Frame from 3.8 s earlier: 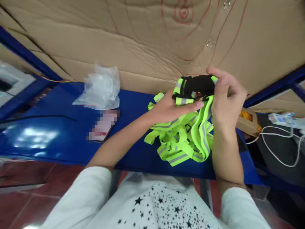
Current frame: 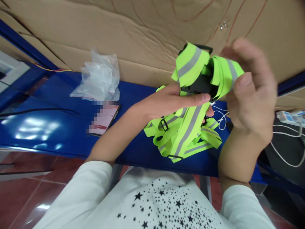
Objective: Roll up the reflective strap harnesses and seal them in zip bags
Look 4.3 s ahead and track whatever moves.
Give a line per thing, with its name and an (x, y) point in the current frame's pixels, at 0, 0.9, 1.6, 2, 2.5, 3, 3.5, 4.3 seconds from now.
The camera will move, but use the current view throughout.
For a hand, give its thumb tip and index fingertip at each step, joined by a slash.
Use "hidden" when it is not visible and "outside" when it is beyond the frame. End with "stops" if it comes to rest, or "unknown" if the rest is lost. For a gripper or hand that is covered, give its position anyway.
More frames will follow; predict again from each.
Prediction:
neon reflective strap harness: (200, 83) (197, 78) (117, 10) (116, 14) (109, 21) (102, 13) (107, 19) (205, 84)
left hand: (221, 98)/(215, 104) (199, 67)/(217, 74) (107, 15)/outside (109, 13)/outside (96, 11)/outside outside (85, 4)/outside (203, 100)/(205, 84)
right hand: (235, 81)/(232, 52) (207, 100)/(220, 50) (150, 101)/(159, 108) (174, 85)/(174, 92) (168, 94)/(173, 86) (170, 94)/(172, 94) (177, 100)/(173, 101) (223, 96)/(207, 71)

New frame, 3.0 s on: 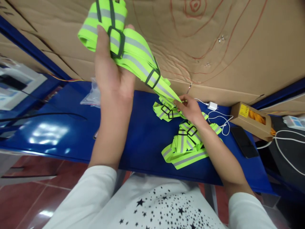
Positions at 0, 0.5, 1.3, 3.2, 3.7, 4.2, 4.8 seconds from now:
neon reflective strap harness: (114, 37) (119, 42) (205, 95) (163, 39) (201, 98) (197, 95) (221, 81)
left hand: (100, 26)/(116, 17) (101, 30)/(110, 18) (203, 110)/(206, 94) (165, 44)/(173, 38) (204, 113)/(202, 81) (199, 106)/(198, 96) (209, 123)/(212, 117)
right hand: (172, 101)/(174, 101) (179, 108)/(175, 108) (222, 107)/(207, 83) unknown

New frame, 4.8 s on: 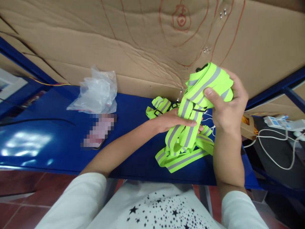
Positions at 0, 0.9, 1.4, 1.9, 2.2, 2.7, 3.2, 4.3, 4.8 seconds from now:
neon reflective strap harness: (206, 88) (194, 102) (193, 105) (190, 111) (191, 110) (185, 105) (176, 81) (193, 101) (202, 124)
left hand: (198, 126)/(200, 120) (196, 124)/(197, 104) (193, 125)/(195, 107) (190, 132)/(187, 121) (192, 129)/(189, 119) (191, 114)/(190, 109) (182, 95)/(181, 75) (173, 95)/(178, 74) (105, 106)/(104, 106)
right hand: (206, 89)/(215, 71) (198, 114)/(205, 72) (198, 103)/(209, 65) (180, 118)/(183, 101) (182, 116)/(185, 100) (182, 101)/(183, 90) (163, 112)/(166, 83) (188, 109)/(189, 95) (198, 127)/(201, 119)

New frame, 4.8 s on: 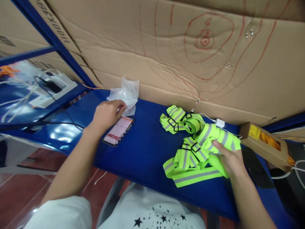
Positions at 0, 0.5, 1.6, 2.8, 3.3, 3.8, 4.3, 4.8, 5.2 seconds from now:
neon reflective strap harness: (218, 140) (212, 144) (201, 157) (203, 151) (206, 151) (201, 152) (194, 160) (193, 151) (178, 165)
clear zip bag: (123, 102) (176, 139) (172, 148) (167, 142) (167, 143) (174, 139) (173, 147) (173, 161) (178, 160)
left hand: (127, 109)/(126, 109) (189, 151)/(185, 141) (189, 173)/(194, 139) (193, 167)/(196, 133) (197, 168)/(204, 136) (195, 159)/(206, 129) (193, 166)/(196, 149) (200, 166)/(196, 151) (203, 168)/(203, 145)
right hand: (213, 142)/(216, 134) (209, 143)/(210, 132) (199, 158)/(198, 150) (197, 150)/(203, 143) (196, 149)/(202, 143) (199, 158)/(202, 144) (191, 166)/(195, 154) (199, 155)/(202, 153) (191, 175)/(189, 163)

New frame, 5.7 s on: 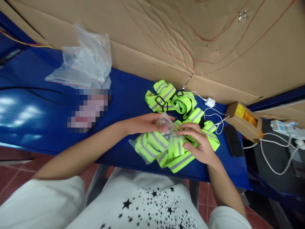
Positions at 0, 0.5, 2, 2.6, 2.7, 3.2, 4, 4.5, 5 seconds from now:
neon reflective strap harness: (152, 144) (150, 143) (155, 147) (155, 149) (154, 149) (154, 154) (154, 154) (154, 157) (153, 161)
clear zip bag: (155, 140) (154, 139) (158, 140) (159, 143) (159, 143) (159, 148) (158, 150) (160, 153) (159, 156)
left hand: (170, 132)/(176, 121) (165, 129)/(174, 122) (169, 135)/(174, 123) (170, 138)/(176, 127) (170, 139)/(177, 128) (172, 143)/(178, 130) (172, 130)/(172, 136) (174, 149)/(174, 141) (173, 155)/(171, 145)
right hand: (179, 146)/(176, 137) (179, 141)/(179, 131) (181, 138)/(185, 143) (180, 141)/(183, 144) (180, 142)/(183, 145) (178, 143)/(180, 146) (176, 143)/(179, 145) (176, 143)/(180, 146) (174, 143)/(177, 145)

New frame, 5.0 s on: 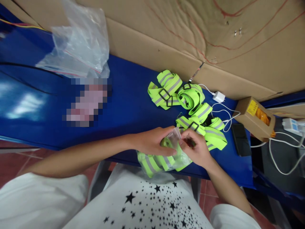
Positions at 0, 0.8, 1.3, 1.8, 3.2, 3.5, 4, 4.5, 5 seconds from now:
neon reflective strap harness: (157, 160) (155, 164) (162, 160) (160, 156) (118, 58) stops
clear zip bag: (163, 156) (161, 160) (170, 159) (168, 157) (116, 55) stops
neon reflective strap harness: (164, 90) (164, 90) (164, 90) (164, 90) (167, 93) (160, 96) (164, 112) (208, 109) (222, 111)
left hand: (178, 155)/(176, 143) (178, 162)/(173, 148) (173, 170)/(180, 143) (171, 169)/(180, 142) (162, 108)/(159, 92) (160, 101)/(158, 95) (168, 120)/(169, 104) (173, 137)/(185, 117) (165, 134)/(170, 129)
right hand: (179, 142)/(183, 144) (176, 142)/(180, 144) (183, 138)/(186, 141) (186, 136)/(186, 138) (174, 146)/(171, 145) (174, 145)/(171, 144) (171, 135)/(191, 115) (201, 107)/(202, 99) (229, 104)/(239, 96)

